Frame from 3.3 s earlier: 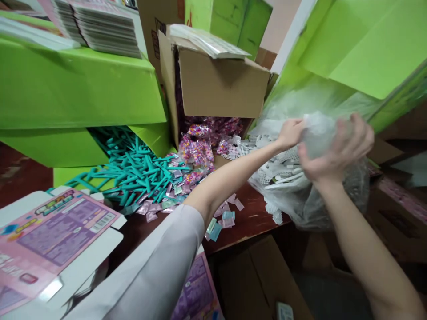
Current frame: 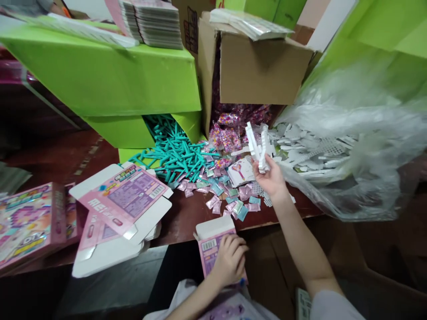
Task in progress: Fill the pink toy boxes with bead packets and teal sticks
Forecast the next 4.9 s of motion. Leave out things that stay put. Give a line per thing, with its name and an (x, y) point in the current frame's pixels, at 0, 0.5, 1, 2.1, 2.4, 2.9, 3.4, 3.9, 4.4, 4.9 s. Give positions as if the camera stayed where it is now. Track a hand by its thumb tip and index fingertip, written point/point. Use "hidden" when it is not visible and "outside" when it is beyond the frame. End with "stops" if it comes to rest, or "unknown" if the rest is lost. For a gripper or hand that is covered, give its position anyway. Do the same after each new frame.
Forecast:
pink toy box: (219, 253) (221, 260) (212, 274) (215, 263) stops
bunch of white pegboards: (258, 148) (299, 172) hidden hidden hidden hidden hidden hidden hidden hidden
white plastic pegboard: hidden hidden hidden hidden (241, 155) (250, 140) (256, 140) (252, 147) (259, 147) (269, 169)
colorful bead packet: hidden hidden hidden hidden hidden hidden (248, 138) (249, 139) (249, 140) (254, 170)
teal stick: hidden hidden hidden hidden hidden hidden (187, 178) (183, 185) (190, 189) (189, 191)
small pink sachet: hidden hidden hidden hidden hidden hidden hidden (177, 186) (183, 185) (186, 192)
left hand: (240, 250)/(249, 248) (215, 252)/(203, 229) (199, 298)/(192, 291) (198, 197)/(197, 191) (190, 181)/(187, 174) (187, 173)/(186, 167) (191, 176)/(192, 174) (186, 189)/(186, 180) (188, 194)/(189, 187) (192, 196)/(194, 187)
right hand: (265, 155)/(262, 154) (296, 172)/(303, 173) unknown

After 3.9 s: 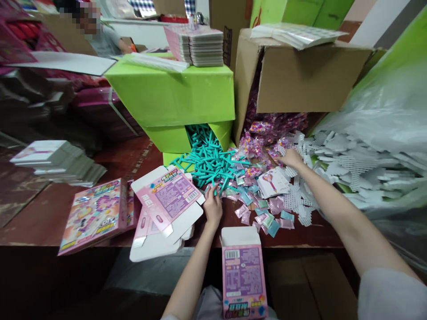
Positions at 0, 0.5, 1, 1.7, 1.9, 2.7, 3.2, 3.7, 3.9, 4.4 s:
pink toy box: (243, 274) (243, 274) (243, 274) (243, 274) (243, 274) (244, 282) (242, 287) (242, 287) (242, 287) (241, 290)
white plastic pegboard: (286, 156) (295, 155) (310, 182) (311, 231) (297, 233) (288, 233) (270, 240) (255, 221) (240, 239) (242, 238)
colorful bead packet: (282, 147) (283, 148) (290, 181) (276, 203) (265, 210) (257, 219) (247, 226) (221, 223) (221, 237) (225, 249)
teal stick: (216, 189) (221, 194) (220, 196) (239, 232) (232, 231) (240, 246) hidden hidden hidden hidden
small pink sachet: (209, 189) (214, 189) (218, 196) (238, 245) (231, 243) hidden hidden hidden hidden hidden
left hand: (218, 193)/(217, 185) (219, 198)/(220, 191) (223, 201)/(225, 192) (237, 243)/(235, 237) (235, 244)/(237, 240) (219, 242)/(227, 241) (228, 238)/(230, 226) (228, 233)/(220, 215) (223, 249)/(221, 228) (222, 244)/(227, 243)
right hand: (275, 158)/(282, 157) (283, 155)/(288, 154) (297, 187)/(298, 183) (293, 216)/(294, 211) (282, 219)/(283, 216) (280, 227)/(273, 224) (254, 241)/(250, 244) (252, 216)/(248, 209) (241, 239)/(243, 240) (247, 230)/(241, 217)

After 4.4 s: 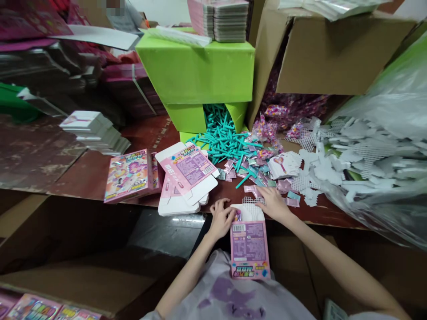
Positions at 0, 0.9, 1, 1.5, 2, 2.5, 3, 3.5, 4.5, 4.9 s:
pink toy box: (250, 244) (251, 246) (252, 248) (251, 245) (241, 251) (241, 257) (241, 257) (149, 194) (127, 175) (127, 175)
pink toy box: (188, 167) (188, 167) (188, 167) (188, 167) (188, 167) (188, 167) (188, 167) (207, 179) (258, 212) (251, 243)
white plastic pegboard: (252, 207) (247, 217) (251, 224) hidden hidden hidden hidden hidden hidden hidden
left hand: (234, 211)/(238, 211) (244, 235)/(242, 230) (244, 241)/(243, 236) (229, 227)/(234, 220) (232, 223)/(235, 225) (235, 229)/(233, 227) (237, 235)/(236, 231) (109, 215)/(96, 207) (244, 229)/(243, 206) (240, 224)/(230, 198)
right hand: (256, 202)/(251, 191) (255, 209)/(256, 211) (257, 217)/(259, 221) (270, 217)/(266, 208) (252, 225)/(249, 224) (254, 235)/(252, 227) (255, 241)/(252, 236) (206, 166)/(212, 163) (265, 217)/(256, 214) (264, 231)/(281, 206)

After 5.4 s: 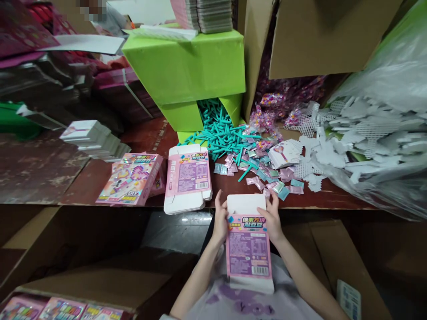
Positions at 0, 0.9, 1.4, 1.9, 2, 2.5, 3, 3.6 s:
pink toy box: (249, 243) (252, 249) (240, 218) (244, 225) (245, 226) (247, 228) (253, 234) (255, 231)
white and pink paper card: hidden (284, 152) (287, 151) (289, 149) (295, 146) (249, 206) hidden hidden
left hand: (229, 209)/(229, 197) (241, 216)/(240, 217) (270, 262)/(269, 253) unknown
right hand: (260, 206)/(262, 197) (266, 218)/(262, 215) (286, 155)/(296, 151) (303, 147)/(301, 149) (301, 152)/(299, 151) (258, 199)/(255, 198) (268, 200)/(264, 197) (306, 176)/(309, 172)

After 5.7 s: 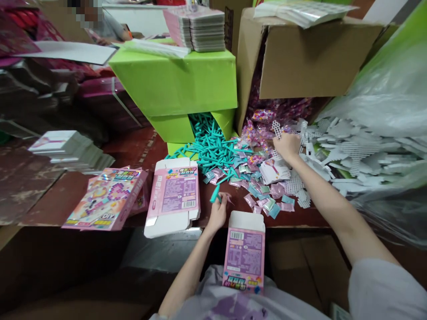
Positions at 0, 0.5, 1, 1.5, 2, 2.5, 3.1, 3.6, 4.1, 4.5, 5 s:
pink toy box: (245, 252) (245, 256) (247, 263) (244, 262) (244, 262) (244, 262) (242, 263) (239, 266) (238, 272) (236, 275) (238, 283)
teal stick: (216, 193) (253, 226) hidden hidden hidden hidden hidden hidden hidden hidden hidden
white plastic pegboard: (278, 132) (341, 211) (313, 219) (258, 205) (266, 210) (257, 223) hidden hidden hidden hidden hidden
colorful bead packet: (275, 140) (289, 209) (272, 218) (230, 211) (230, 213) (237, 224) hidden hidden hidden hidden hidden
left hand: (227, 198)/(232, 199) (246, 223)/(243, 217) (250, 227)/(250, 211) (223, 208)/(213, 202) (226, 208)/(216, 202) (229, 216)/(235, 208) (243, 241)/(237, 238) (225, 240)/(231, 229) (225, 243)/(224, 226) (228, 243)/(230, 244) (231, 256)/(231, 253)
right hand: (276, 139)/(279, 142) (323, 203)/(327, 215) (297, 217)/(303, 225) (262, 197)/(268, 190) (265, 212)/(270, 208) (257, 227)/(257, 213) (250, 238)/(251, 227) (254, 241)/(251, 224) (249, 239)/(246, 232) (251, 242)/(247, 241) (251, 253)/(250, 249)

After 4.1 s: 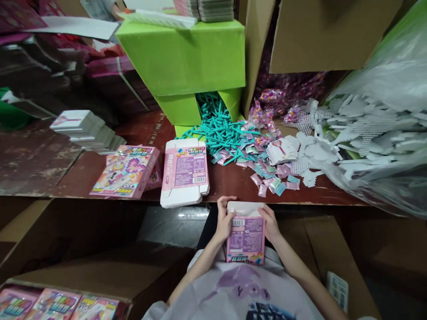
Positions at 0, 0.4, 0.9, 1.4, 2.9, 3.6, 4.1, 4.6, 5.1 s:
pink toy box: (246, 235) (244, 237) (247, 243) (198, 208) (111, 168) stops
pink toy box: (185, 172) (185, 172) (185, 172) (185, 172) (216, 194) (247, 229) (245, 234) (252, 175) (258, 118)
left hand: (234, 213)/(232, 198) (237, 212)/(238, 213) (239, 222)/(240, 220) (154, 244)/(129, 227) (191, 209)/(186, 187) (237, 212)/(236, 200) (227, 201)/(227, 194) (150, 203)/(154, 201) (168, 186)/(170, 188)
right hand: (255, 210)/(253, 205) (258, 212)/(254, 211) (257, 221)/(257, 219) unknown

